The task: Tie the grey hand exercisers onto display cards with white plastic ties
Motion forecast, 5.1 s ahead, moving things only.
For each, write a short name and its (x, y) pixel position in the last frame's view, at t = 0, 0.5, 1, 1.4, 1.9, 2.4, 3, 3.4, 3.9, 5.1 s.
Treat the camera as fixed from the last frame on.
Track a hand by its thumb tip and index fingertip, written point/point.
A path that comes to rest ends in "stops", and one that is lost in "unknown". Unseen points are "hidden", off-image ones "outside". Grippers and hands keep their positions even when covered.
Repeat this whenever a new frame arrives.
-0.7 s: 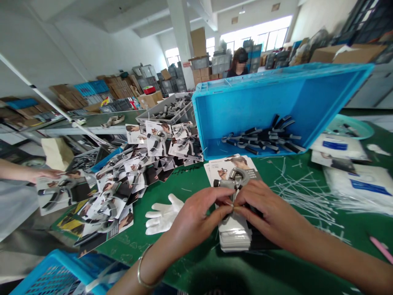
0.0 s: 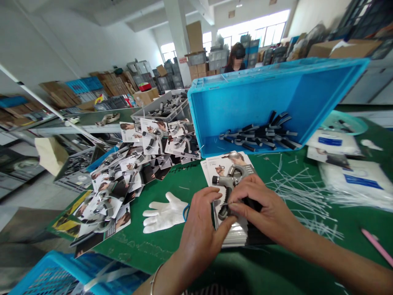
grey hand exerciser: (233, 184) (234, 178) (237, 178) (238, 180) (238, 184) (133, 147) hidden hidden hidden hidden
printed display card: (232, 190) (237, 187) (236, 187) (238, 187) (235, 190) (127, 150) (99, 189) stops
printed display card: hidden hidden hidden hidden hidden (239, 196) (235, 189) (232, 195) (223, 210) (213, 201)
white plastic tie: hidden hidden hidden hidden hidden hidden (293, 164) (282, 166) (262, 166) (203, 190)
left hand: (228, 214)/(220, 195) (220, 202)/(217, 197) (222, 195)/(220, 191) (223, 196)/(223, 191) (216, 198)/(219, 192) (173, 168)/(166, 159) (217, 184)/(213, 172) (213, 188)/(208, 184) (195, 205)/(193, 199) (207, 187)/(201, 178)
right hand: (231, 202)/(230, 205) (237, 220)/(231, 227) (247, 218)/(242, 224) (242, 177)/(241, 178) (250, 188)/(243, 187) (290, 176)/(292, 172) (295, 164)/(292, 170) (284, 164)/(280, 162) (251, 171)/(247, 172) (204, 189)/(202, 191)

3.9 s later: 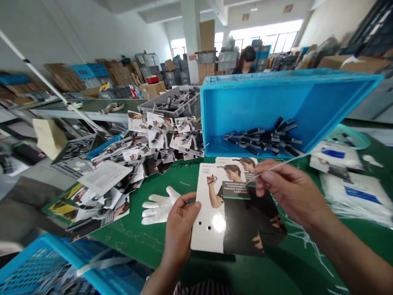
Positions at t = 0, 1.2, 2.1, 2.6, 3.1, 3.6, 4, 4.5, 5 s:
printed display card: (227, 209) (217, 199) (217, 197) (215, 196) (216, 196) (213, 196) (211, 196) (220, 187) (218, 197)
white plastic tie: (276, 167) (211, 187) (209, 188) (208, 189) (208, 187) (207, 188) (215, 178) (227, 170) (230, 178)
left hand: (203, 200)/(198, 194) (213, 185)/(207, 175) unknown
right hand: (264, 172)/(260, 172) (212, 186)/(209, 187) (213, 183)/(211, 186) (217, 187)/(208, 191) (212, 190)/(208, 188) (212, 189)/(208, 188) (219, 177)/(217, 180) (272, 187)/(273, 184) (276, 160)/(275, 166)

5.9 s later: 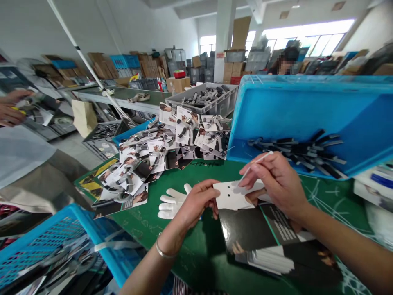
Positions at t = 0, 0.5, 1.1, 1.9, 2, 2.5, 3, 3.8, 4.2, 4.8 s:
printed display card: (261, 215) (263, 214) (260, 215) (258, 216) (258, 214) (257, 215) (257, 219) (259, 224) (260, 197) (291, 214)
white plastic tie: (255, 166) (256, 165) (258, 163) (241, 172) (241, 172) (231, 184) (229, 190) (232, 183) (230, 174) (266, 225)
left hand: (221, 192)/(226, 187) (218, 182)/(226, 185) (212, 177)/(226, 178) (229, 193)/(226, 188) (229, 194)/(224, 188) (219, 209)/(227, 210) (229, 205)/(230, 196) (211, 186)/(213, 181) (234, 187)/(230, 181) (246, 208)/(245, 205)
right hand: (254, 165)/(258, 168) (260, 159)/(260, 163) (259, 160)/(257, 164) (237, 173)/(236, 176) (237, 174)/(236, 177) (233, 181)/(229, 184) (237, 191)/(229, 193) (233, 190)/(234, 192) (312, 158)/(304, 155) (284, 158)/(284, 160)

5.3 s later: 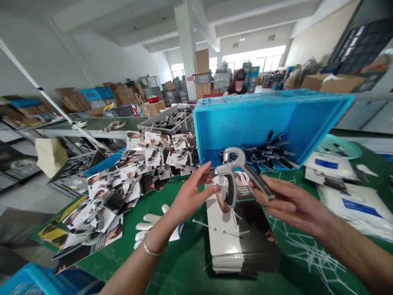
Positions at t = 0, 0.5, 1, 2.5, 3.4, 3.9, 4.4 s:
grey hand exerciser: (236, 170) (235, 208) (236, 210) (230, 205) (230, 204) (226, 205) (223, 206)
white plastic tie: (215, 229) (215, 229) (215, 229) (215, 229) (240, 234) (206, 230) (220, 221)
left hand: (215, 187)/(212, 166) (217, 200)/(222, 194) (231, 193)/(233, 191) (228, 194)/(229, 194) (239, 246)/(231, 231) (204, 236)/(205, 228) (217, 222)/(218, 220)
right hand: (264, 181)/(257, 185) (262, 204)/(265, 209) (234, 208)/(233, 211) (228, 200)/(230, 208) (233, 197)/(232, 197) (232, 239)/(229, 240) (224, 223)/(222, 223)

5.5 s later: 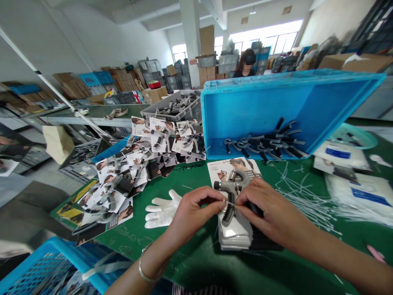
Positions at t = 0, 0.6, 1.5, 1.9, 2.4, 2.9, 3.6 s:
printed display card: (239, 202) (239, 202) (239, 202) (238, 195) (161, 160) (128, 171) (119, 170)
grey hand exerciser: (235, 188) (236, 188) (238, 188) (234, 186) (154, 162) (128, 170) (118, 169)
printed display card: hidden hidden hidden hidden (240, 204) (240, 204) (234, 197)
white plastic tie: (230, 202) (229, 206) (230, 211) (223, 212) (138, 178) hidden hidden
white plastic tie: hidden hidden hidden hidden hidden (267, 195) (279, 181)
left hand: (226, 204)/(226, 202) (227, 206)/(230, 210) (229, 209)/(229, 216) (228, 217)/(226, 198) (159, 183)/(156, 175) (145, 167)/(144, 164) (216, 190)/(211, 177)
right hand: (238, 207)/(240, 210) (233, 209)/(235, 207) (236, 211)/(238, 215) (229, 215)/(232, 216) (289, 204)/(288, 206) (269, 197)/(272, 201) (282, 187)/(277, 190)

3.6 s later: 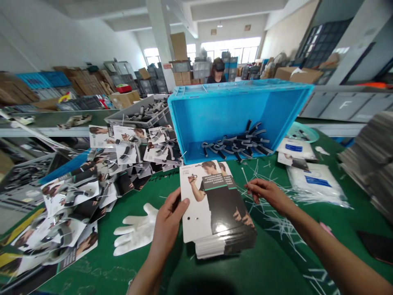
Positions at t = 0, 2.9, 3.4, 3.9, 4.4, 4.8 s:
printed display card: (211, 201) (202, 214) (200, 212) (195, 213) (199, 204) (204, 207)
white plastic tie: (247, 179) (181, 207) (177, 207) (179, 204) (196, 187) hidden
left hand: (186, 200)/(182, 186) (179, 221)/(177, 228) unknown
right hand: (249, 185)/(246, 189) (187, 203)/(179, 208) (185, 203)/(178, 208) (182, 199)/(182, 202) (248, 180)/(250, 183) (249, 181)/(251, 184)

